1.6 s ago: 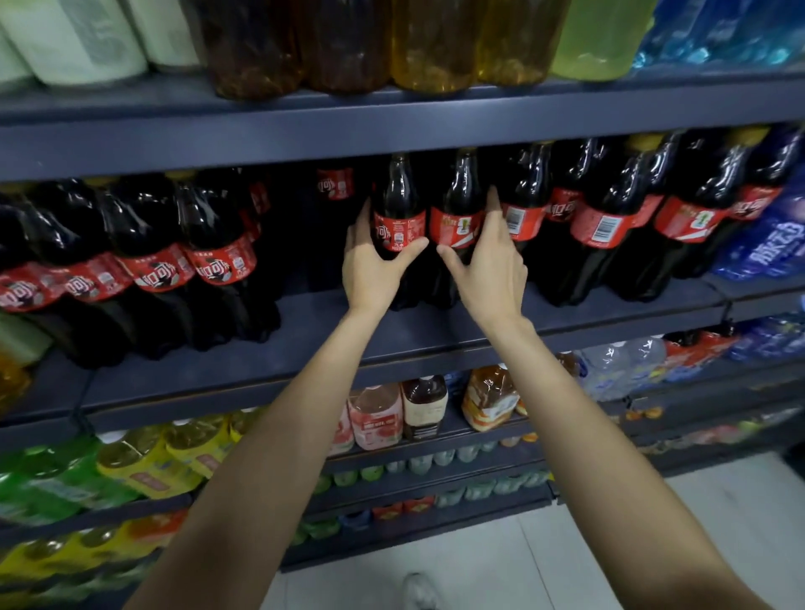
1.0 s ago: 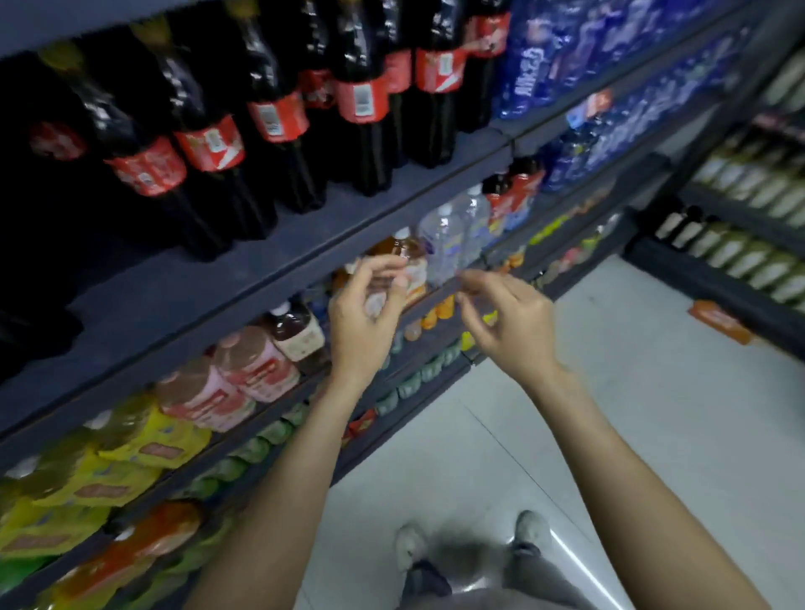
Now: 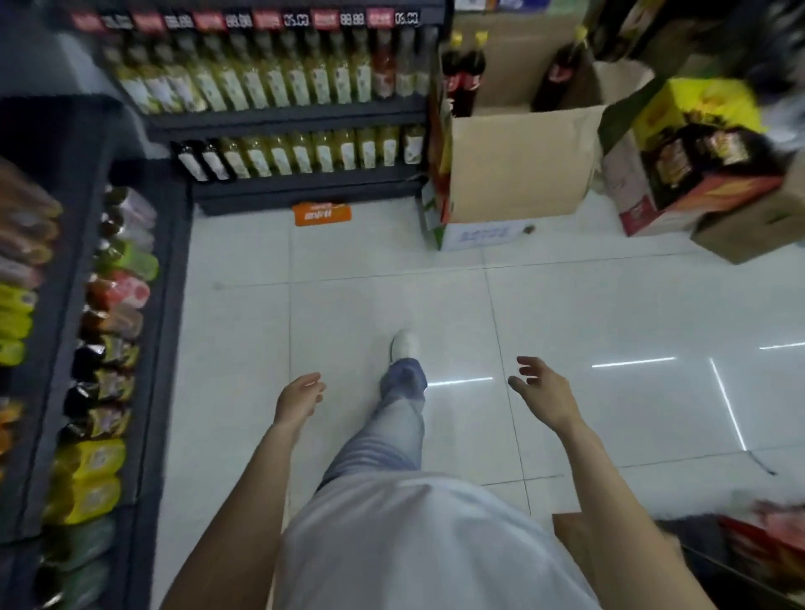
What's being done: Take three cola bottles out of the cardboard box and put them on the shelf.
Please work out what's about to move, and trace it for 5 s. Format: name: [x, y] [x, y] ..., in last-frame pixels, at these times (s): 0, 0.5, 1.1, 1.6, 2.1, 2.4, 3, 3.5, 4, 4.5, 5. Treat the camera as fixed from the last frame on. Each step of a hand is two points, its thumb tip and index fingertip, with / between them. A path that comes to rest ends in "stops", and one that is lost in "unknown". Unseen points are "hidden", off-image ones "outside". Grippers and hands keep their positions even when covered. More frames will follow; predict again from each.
cola bottle with yellow cap: [450, 75] [450, 75] [453, 64] [448, 75] [447, 80] [456, 77] [428, 80] [238, 424] outside hidden hidden
cola bottle with yellow cap: [470, 77] [470, 77] [470, 77] [470, 77] [471, 75] [481, 70] outside [218, 285] outside hidden hidden
cola bottle with yellow cap: [560, 73] [560, 73] [564, 59] [524, 77] [515, 81] [510, 83] outside [275, 240] outside hidden hidden
left hand: [323, 385]/[321, 378] [430, 157]/[428, 153] [478, 41]/[461, 31] [468, 50]/[451, 35] [463, 52]/[450, 45] [472, 54]/[461, 43] [445, 42]/[429, 21] [226, 402]/[183, 414] unknown
right hand: [511, 377]/[517, 360] [548, 140]/[547, 134] [583, 40]/[586, 22] [535, 50]/[531, 43] [485, 62]/[472, 51] [495, 49]/[491, 43] outside [187, 250]/[172, 227] outside unknown

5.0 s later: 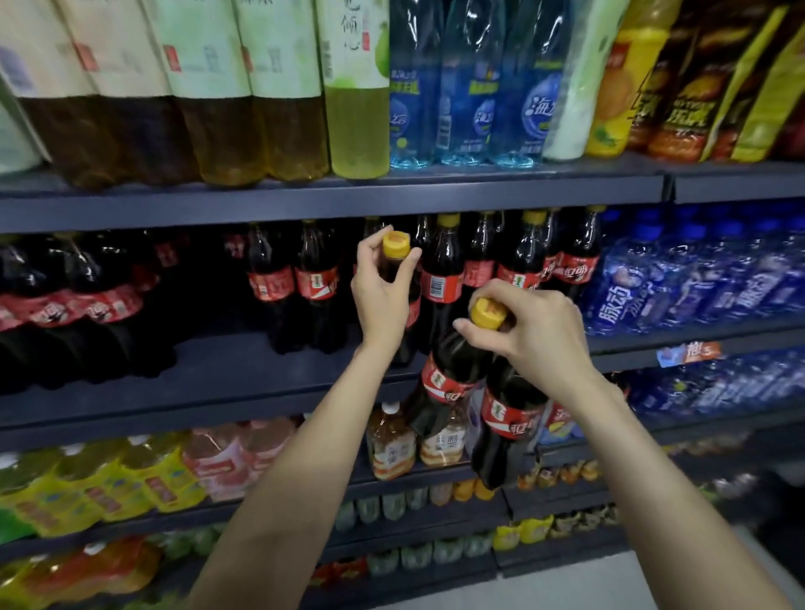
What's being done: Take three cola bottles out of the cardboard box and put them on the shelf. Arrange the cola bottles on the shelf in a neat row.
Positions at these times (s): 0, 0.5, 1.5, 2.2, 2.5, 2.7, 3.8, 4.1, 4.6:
cola bottle with yellow cap: [450, 371] [470, 367] [344, 310] [351, 295] stops
cola bottle with yellow cap: [509, 415] [530, 403] [481, 382] [496, 322] [497, 313] [499, 305] [486, 290] stops
left hand: [416, 250]/[394, 233] [420, 301]/[384, 256] [364, 329]/[315, 294] [437, 347]/[414, 313] [503, 343]/[468, 289] [501, 338]/[467, 294] [487, 357]/[457, 318] [475, 371]/[465, 350] [169, 419]/[148, 391]
right hand: [455, 321]/[478, 314] [467, 314]/[491, 304] [437, 274]/[460, 291] [479, 223]/[496, 247] [478, 213]/[496, 230] [512, 245]/[525, 233] [503, 324]/[520, 289] [503, 339]/[499, 323] [275, 389]/[265, 364]

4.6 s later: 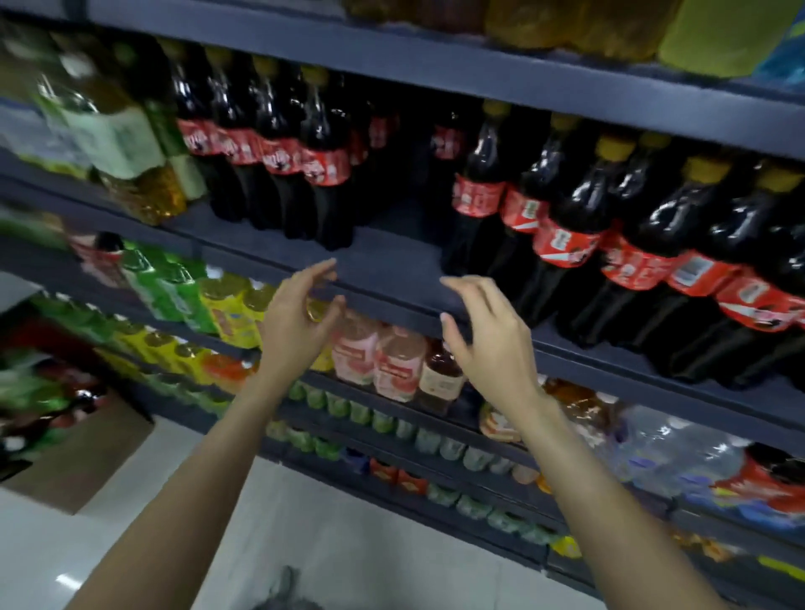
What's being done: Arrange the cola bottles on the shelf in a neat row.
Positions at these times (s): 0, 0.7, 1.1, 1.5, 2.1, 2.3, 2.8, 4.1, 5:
cola bottle with yellow cap: [478, 195] [478, 195] [478, 195] [478, 195] [478, 195] [475, 196] [414, 169] [396, 138] hidden
cola bottle with yellow cap: [447, 142] [447, 142] [434, 134] [413, 126] [407, 124] [407, 124] hidden hidden hidden
cola bottle with yellow cap: hidden [494, 167] [494, 167] [494, 167] [494, 167] [494, 167] [494, 167] [450, 168] [386, 155]
left hand: [342, 295]/[332, 262] [340, 238]/[322, 174] [343, 232]/[323, 176] [342, 231]/[324, 177] [451, 244]/[452, 181] [465, 248]/[458, 184] [358, 203]/[364, 174] [460, 179]/[436, 146] [361, 209]/[380, 188]
right hand: [447, 311]/[446, 281] [409, 206]/[423, 165] [433, 184]/[428, 134] [416, 174]/[413, 118] [465, 256]/[495, 226] [458, 262]/[492, 219] [394, 212]/[445, 173] [442, 222]/[478, 196] [378, 199]/[416, 164]

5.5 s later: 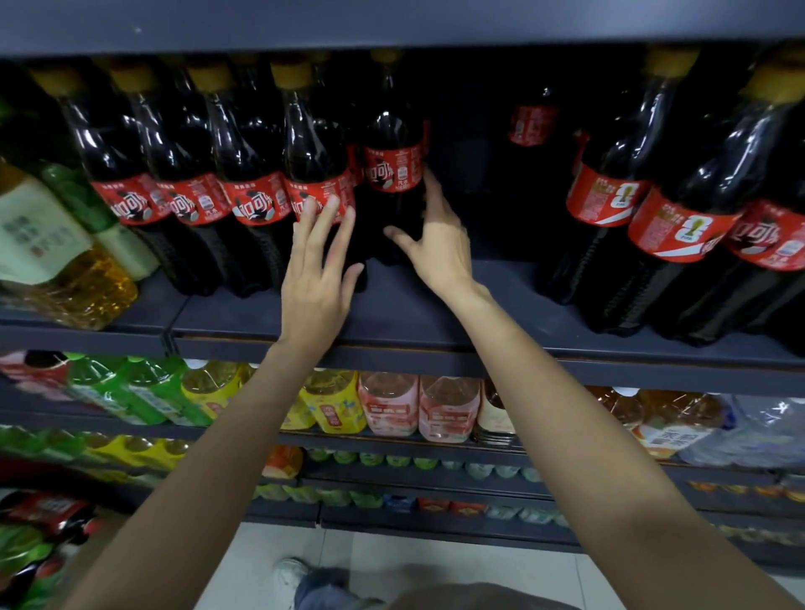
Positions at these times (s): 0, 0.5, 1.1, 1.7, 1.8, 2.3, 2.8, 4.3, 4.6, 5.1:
cola bottle with yellow cap: [606, 196] [606, 196] [563, 197] [453, 220] [423, 216] [395, 200] [388, 198] stops
cola bottle with yellow cap: [679, 226] [679, 226] [674, 223] [612, 217] [550, 207] [464, 133] [457, 122] hidden hidden hidden
cola bottle with yellow cap: [533, 125] [533, 125] [533, 125] [533, 125] [533, 125] [533, 125] [533, 125] [458, 144] stops
left hand: [354, 253]/[343, 209] [551, 256]/[521, 175] [555, 237]/[523, 164] [479, 261]/[415, 197] [447, 245]/[380, 189] [419, 253]/[351, 198] [416, 247]/[355, 200] [413, 245]/[357, 204] [409, 246]/[354, 203] [586, 215]/[558, 148]
right hand: [385, 228]/[426, 165] [621, 275]/[647, 248] [620, 287]/[723, 241] [567, 273]/[659, 212] [515, 261]/[593, 198] [449, 181]/[496, 129] [448, 182]/[489, 119] [430, 187]/[490, 125] [425, 187]/[489, 122] [643, 257]/[642, 234]

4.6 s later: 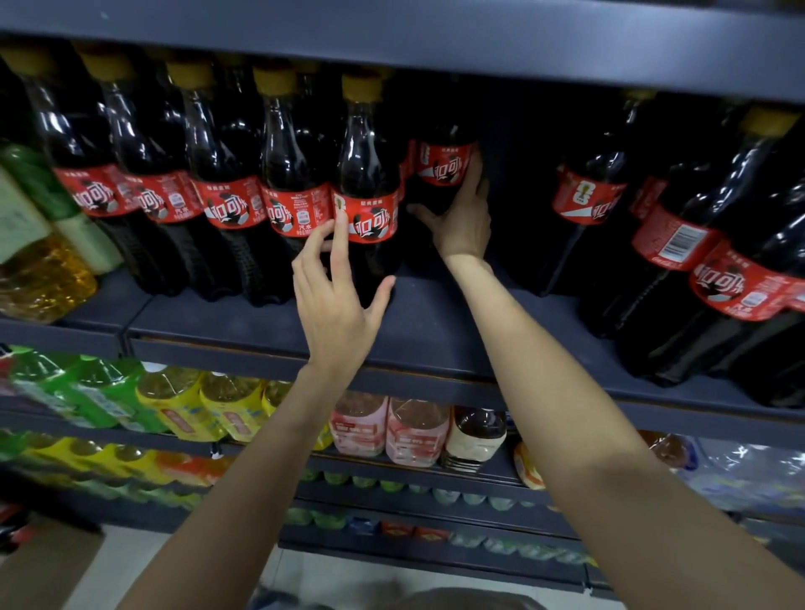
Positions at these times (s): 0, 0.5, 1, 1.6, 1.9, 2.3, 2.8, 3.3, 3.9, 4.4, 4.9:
cola bottle with yellow cap: [745, 283] [745, 283] [747, 281] [586, 243] [575, 240] [527, 243] [438, 220] [447, 222] stops
cola bottle with yellow cap: [587, 197] [587, 197] [557, 205] [470, 196] [436, 188] [451, 190] hidden hidden hidden hidden hidden
cola bottle with yellow cap: [673, 239] [673, 239] [673, 239] [673, 239] [673, 239] [673, 239] [673, 239] [673, 240] [548, 244] [531, 213] [496, 147]
left hand: [387, 263]/[333, 215] [563, 248]/[541, 180] [578, 235]/[526, 169] [488, 248]/[444, 172] [458, 242]/[427, 170] [435, 265]/[432, 214] [400, 289]/[365, 222] [443, 278]/[398, 219] [600, 266]/[520, 198] [536, 244]/[512, 184] [452, 248]/[432, 179]
right hand: [410, 205]/[477, 148] [616, 294]/[616, 272] [659, 298]/outside [533, 282]/[622, 226] [523, 277]/[606, 217] [475, 287]/[551, 216] [394, 270]/[465, 197] [602, 266]/[729, 242] [512, 276]/[592, 223] [500, 267]/[560, 210] [471, 191]/[519, 158]

